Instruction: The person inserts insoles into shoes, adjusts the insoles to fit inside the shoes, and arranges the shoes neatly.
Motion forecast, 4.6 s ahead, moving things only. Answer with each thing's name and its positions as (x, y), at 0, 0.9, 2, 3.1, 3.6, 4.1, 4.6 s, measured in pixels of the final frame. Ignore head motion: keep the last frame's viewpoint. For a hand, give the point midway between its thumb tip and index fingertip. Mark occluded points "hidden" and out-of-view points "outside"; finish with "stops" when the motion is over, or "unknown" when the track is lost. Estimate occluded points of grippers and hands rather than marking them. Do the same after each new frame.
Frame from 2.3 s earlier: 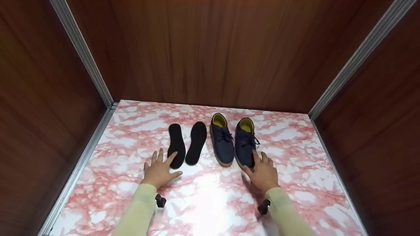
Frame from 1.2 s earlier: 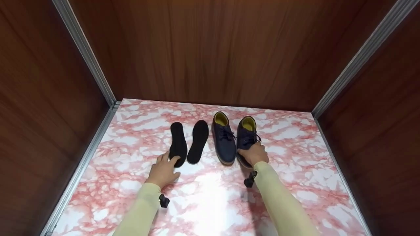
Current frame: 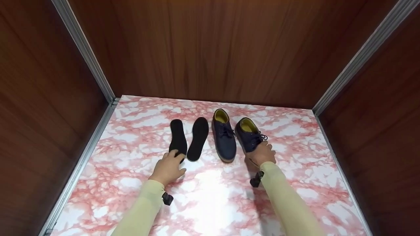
navy lace-up shoe with yellow lining: (250, 141) (254, 146) (258, 157) (257, 172) (250, 177) (241, 180) (234, 181)
left hand: (189, 160) (196, 161) (199, 164) (208, 170) (218, 167) (222, 170) (221, 171)
right hand: (259, 146) (263, 148) (270, 161) (272, 175) (263, 179) (256, 179) (247, 179)

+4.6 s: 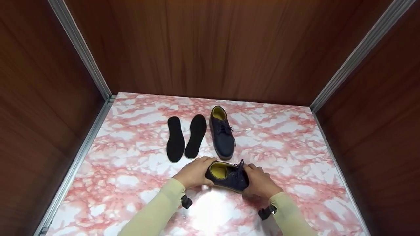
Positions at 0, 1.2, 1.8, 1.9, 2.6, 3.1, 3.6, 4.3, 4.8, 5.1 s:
navy lace-up shoe with yellow lining: (232, 178) (235, 178) (235, 180) (236, 181) (238, 187) (241, 188) (243, 188) (237, 179) (231, 177) (234, 176)
left hand: (219, 169) (218, 174) (221, 184) (222, 186) (229, 195) (231, 193) (233, 192) (231, 184) (224, 175) (224, 175)
right hand: (244, 176) (262, 172) (260, 169) (259, 168) (248, 163) (242, 162) (238, 168) (237, 171) (234, 171) (237, 173)

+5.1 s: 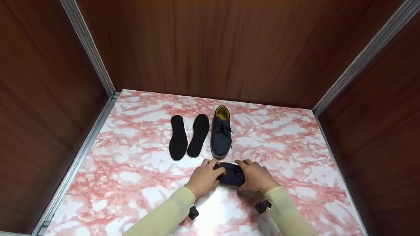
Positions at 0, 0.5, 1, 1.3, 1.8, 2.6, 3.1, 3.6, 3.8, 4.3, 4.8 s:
navy lace-up shoe with yellow lining: (236, 176) (232, 174) (232, 173) (228, 173) (220, 171) (215, 170) stops
left hand: (226, 174) (221, 174) (216, 172) (215, 173) (216, 169) (210, 166) stops
right hand: (239, 173) (238, 171) (238, 169) (248, 172) (238, 170) (234, 168) (233, 169) (233, 170) (233, 170) (239, 161) (229, 152)

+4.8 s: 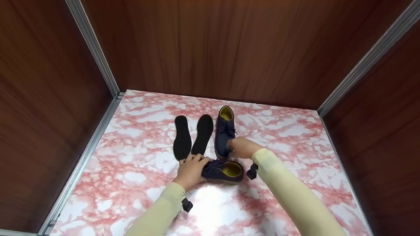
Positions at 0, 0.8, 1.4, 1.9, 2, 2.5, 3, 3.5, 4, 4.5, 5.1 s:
navy lace-up shoe with yellow lining: (219, 172) (218, 171) (215, 172) (214, 172) (214, 172) (213, 172) (214, 172) (212, 172) stops
right hand: (234, 153) (215, 135) (203, 138) (201, 144) (201, 145) (201, 148) (205, 149) (204, 146) (202, 147) (203, 144) (202, 141)

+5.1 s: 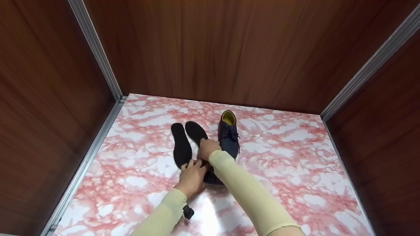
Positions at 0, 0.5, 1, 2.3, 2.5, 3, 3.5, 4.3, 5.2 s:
black insole: (199, 138) (199, 137) (199, 136) (202, 136) (203, 137) (205, 137) (206, 137) (215, 137) (229, 139)
right hand: (204, 146) (205, 144) (206, 142) (208, 142) (209, 142) (211, 142) (213, 144) (225, 145) (239, 149)

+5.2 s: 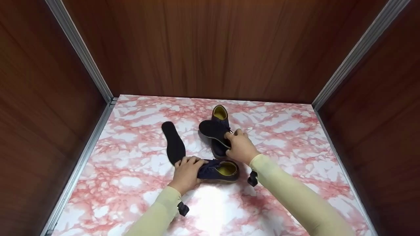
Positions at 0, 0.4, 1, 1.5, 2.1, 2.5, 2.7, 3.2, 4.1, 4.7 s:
black insole: (220, 134) (222, 134) (221, 133) (220, 134) (216, 135) (214, 136) (214, 137) (215, 141) (213, 143) (217, 136)
right hand: (231, 143) (234, 145) (233, 144) (226, 139) (221, 132) (222, 134) (223, 134) (225, 136) (221, 140) (225, 134)

